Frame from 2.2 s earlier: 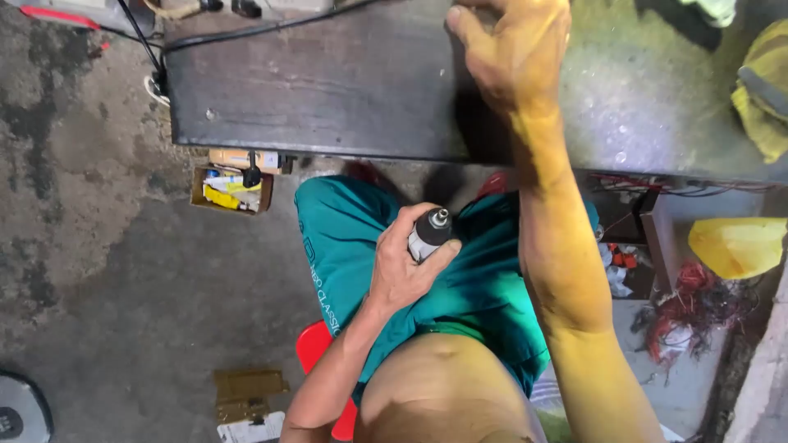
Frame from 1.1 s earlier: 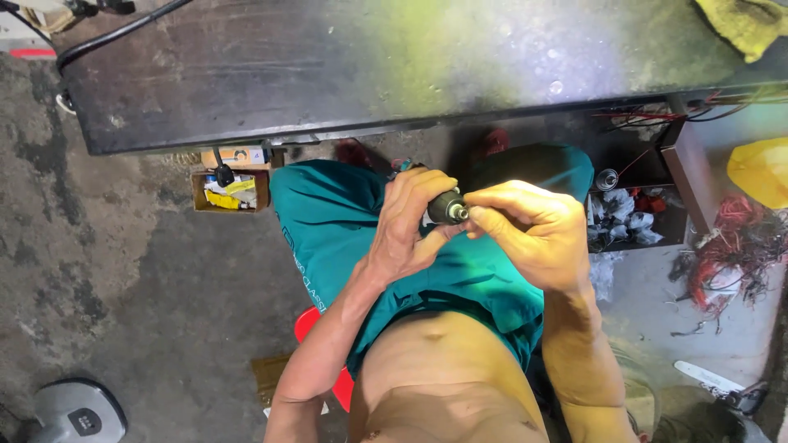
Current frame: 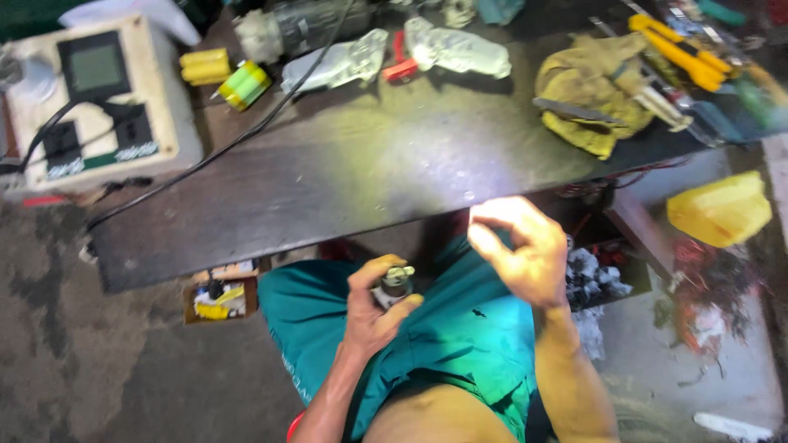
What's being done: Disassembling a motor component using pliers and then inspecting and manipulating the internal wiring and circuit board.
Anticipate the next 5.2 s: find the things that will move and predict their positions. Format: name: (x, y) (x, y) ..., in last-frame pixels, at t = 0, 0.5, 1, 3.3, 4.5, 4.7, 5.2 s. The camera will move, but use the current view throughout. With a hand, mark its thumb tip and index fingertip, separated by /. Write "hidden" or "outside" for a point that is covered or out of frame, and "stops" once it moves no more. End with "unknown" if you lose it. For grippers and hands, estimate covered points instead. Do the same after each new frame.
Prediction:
black and silver cylindrical motor assembly: (395, 283) (380, 281) (405, 277) (421, 261) (408, 265) (410, 265) (410, 258)
green-handled snap ring pliers: (714, 15) (714, 15) (714, 15) (574, 238) (475, 258) (476, 261) (483, 249)
left hand: (420, 297)/(389, 260) (401, 293)/(379, 258) (425, 285)/(403, 254) (450, 270)/(421, 260) (434, 274)/(407, 273) (435, 276)/(408, 274) (437, 263)/(404, 257)
right hand: (471, 225)/(474, 215) (735, 107)/(732, 94) (744, 80)/(746, 62) (582, 263)/(580, 205) (496, 284)/(479, 219) (502, 292)/(481, 223) (517, 285)/(491, 212)

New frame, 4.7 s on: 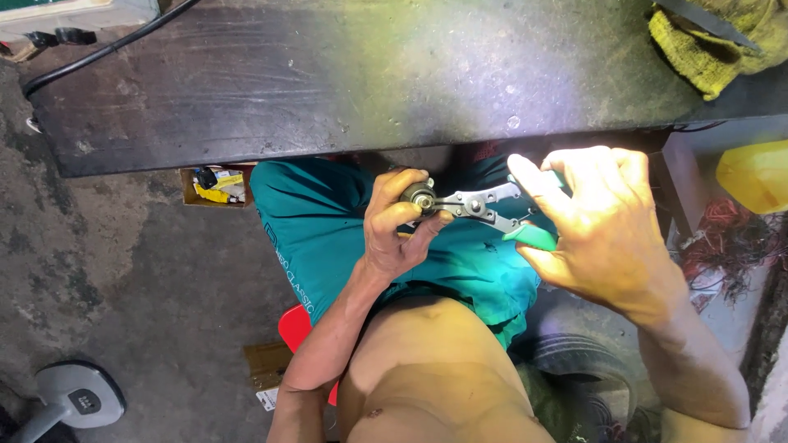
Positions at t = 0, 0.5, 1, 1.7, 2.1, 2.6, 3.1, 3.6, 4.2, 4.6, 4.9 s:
black and silver cylindrical motor assembly: (419, 201) (420, 191) (441, 175) stops
green-handled snap ring pliers: (499, 209) (511, 196) (531, 171) (524, 181) (523, 181) (523, 179) (525, 176) (522, 178) stops
left hand: (446, 217)/(415, 211) (451, 201)/(413, 189) (479, 182)/(434, 178) (478, 181)/(438, 174) (479, 179)/(439, 175) (476, 182)/(437, 175) stops
right hand: (519, 246)/(517, 163) (539, 241)/(533, 151) (557, 220)/(558, 124) (552, 225)/(555, 133) (551, 214)/(552, 133) (552, 214)/(552, 132) (550, 234)/(550, 123) (547, 236)/(558, 135) (547, 226)/(560, 132) (554, 215)/(567, 143) (560, 208)/(565, 137)

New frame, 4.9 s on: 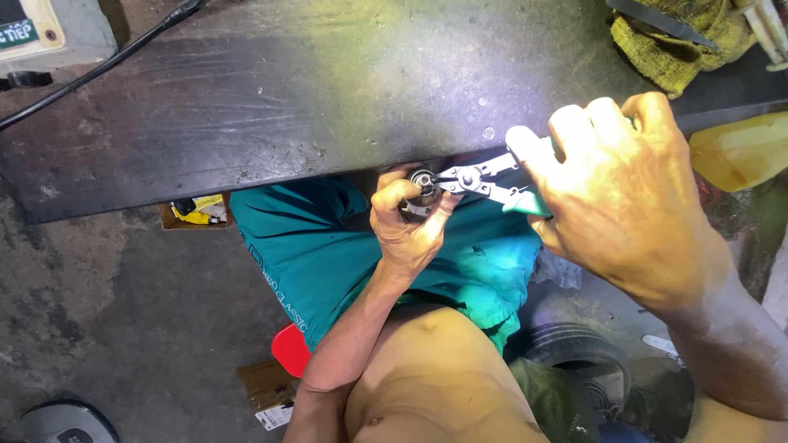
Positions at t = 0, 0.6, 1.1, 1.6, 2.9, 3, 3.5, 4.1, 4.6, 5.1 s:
black and silver cylindrical motor assembly: (420, 191) (422, 192) (420, 191) (420, 192) (431, 203) (432, 204) (441, 205) (430, 208) (431, 204) (412, 205)
green-handled snap ring pliers: (495, 181) (491, 181) (487, 177) (489, 182) (495, 202) (497, 203) (502, 208) (491, 204) (508, 205) (532, 201)
left hand: (456, 196)/(414, 190) (453, 196)/(416, 191) (452, 196)/(416, 190) (448, 197)/(409, 186) (448, 191)/(422, 184) (452, 193)/(424, 188) (460, 202)/(440, 208) (458, 212)/(432, 210) (458, 198)/(427, 186) (451, 210)/(419, 180)
right hand: (538, 213)/(537, 144) (553, 156)/(553, 165) (547, 158)/(554, 168) (546, 178)/(554, 175) (566, 200)/(575, 222) (571, 198)/(580, 227) (565, 209)/(584, 226) (555, 178)/(566, 203) (545, 260)/(538, 155) (551, 245)/(559, 148)

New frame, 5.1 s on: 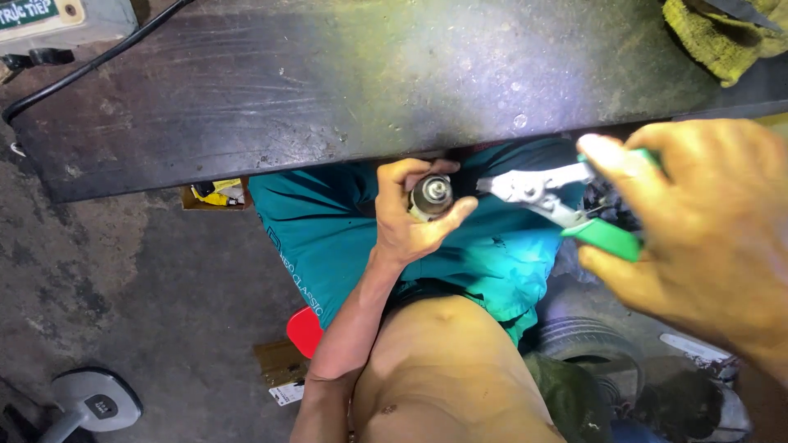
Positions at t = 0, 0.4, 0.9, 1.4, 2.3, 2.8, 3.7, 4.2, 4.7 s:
black and silver cylindrical motor assembly: (431, 196) (440, 211) (414, 194) (421, 171) (425, 130) (445, 142) (452, 145) (452, 150) (449, 153)
green-handled snap ring pliers: (560, 197) (508, 69) (484, 40) stops
small yellow-green screwdriver: hidden hidden hidden hidden hidden outside outside (604, 100) (529, 108)
left hand: (471, 202)/(440, 171) (452, 235)/(449, 188) (464, 200)/(448, 179) (465, 165)/(445, 160) (480, 118)/(457, 124) (494, 125)/(468, 131) (483, 124)/(460, 131) (489, 129)/(465, 129) (488, 140)/(463, 131)
right hand: (577, 244)/(594, 141) (483, 101)/(546, 14) (593, 66)/(617, 34) outside outside outside outside (605, 110)/(594, 97) (564, 106)/(524, 115)

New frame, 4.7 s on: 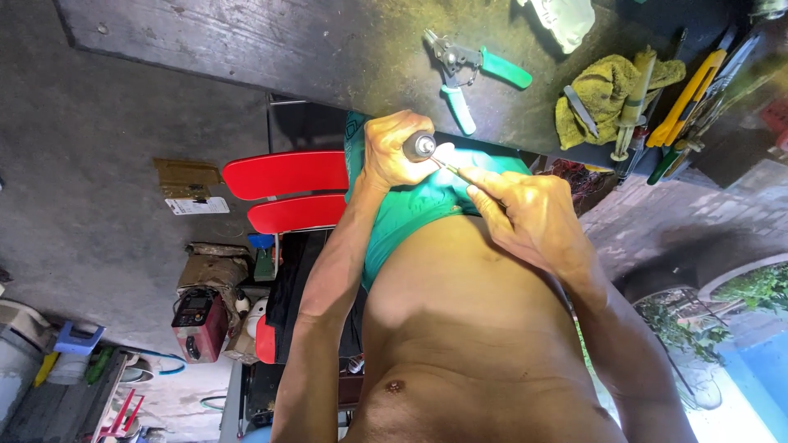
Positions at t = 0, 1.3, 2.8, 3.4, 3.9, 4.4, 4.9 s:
small yellow-green screwdriver: (463, 176) (465, 157) (459, 156) (454, 147) (455, 153) (448, 147) (445, 147)
right hand: (474, 186)/(460, 175) (476, 178)/(463, 167) (468, 169)/(467, 162) (470, 158)/(467, 147) (475, 174)/(463, 161) (463, 170)/(461, 164) (464, 167)/(465, 163)

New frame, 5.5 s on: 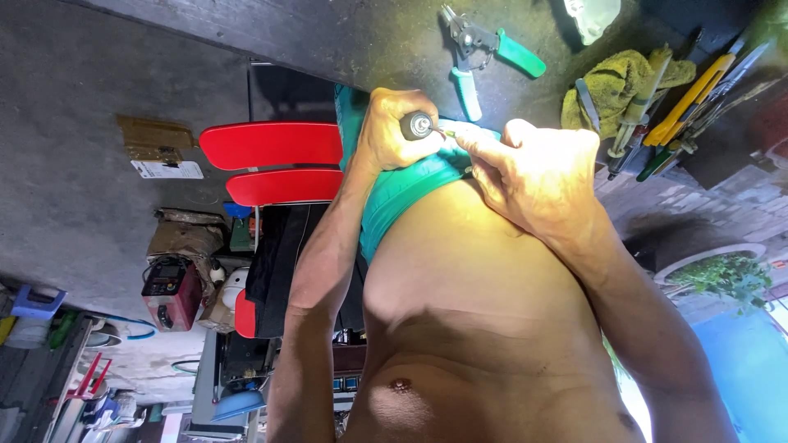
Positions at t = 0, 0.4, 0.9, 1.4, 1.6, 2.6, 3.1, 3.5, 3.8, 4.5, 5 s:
small yellow-green screwdriver: (453, 134) (457, 136) (453, 137) (446, 142) (446, 143) (446, 147) (446, 153) (444, 151) (441, 150) (449, 163) (447, 159)
right hand: (473, 166)/(462, 145) (474, 163)/(486, 162) (470, 179)/(472, 159) (463, 173)/(464, 154) (466, 167)/(466, 155) (454, 178)/(463, 176) (458, 179)/(461, 175) (455, 176)/(462, 184) (454, 173)/(459, 186) (459, 186)/(466, 189) (454, 176)/(466, 186)

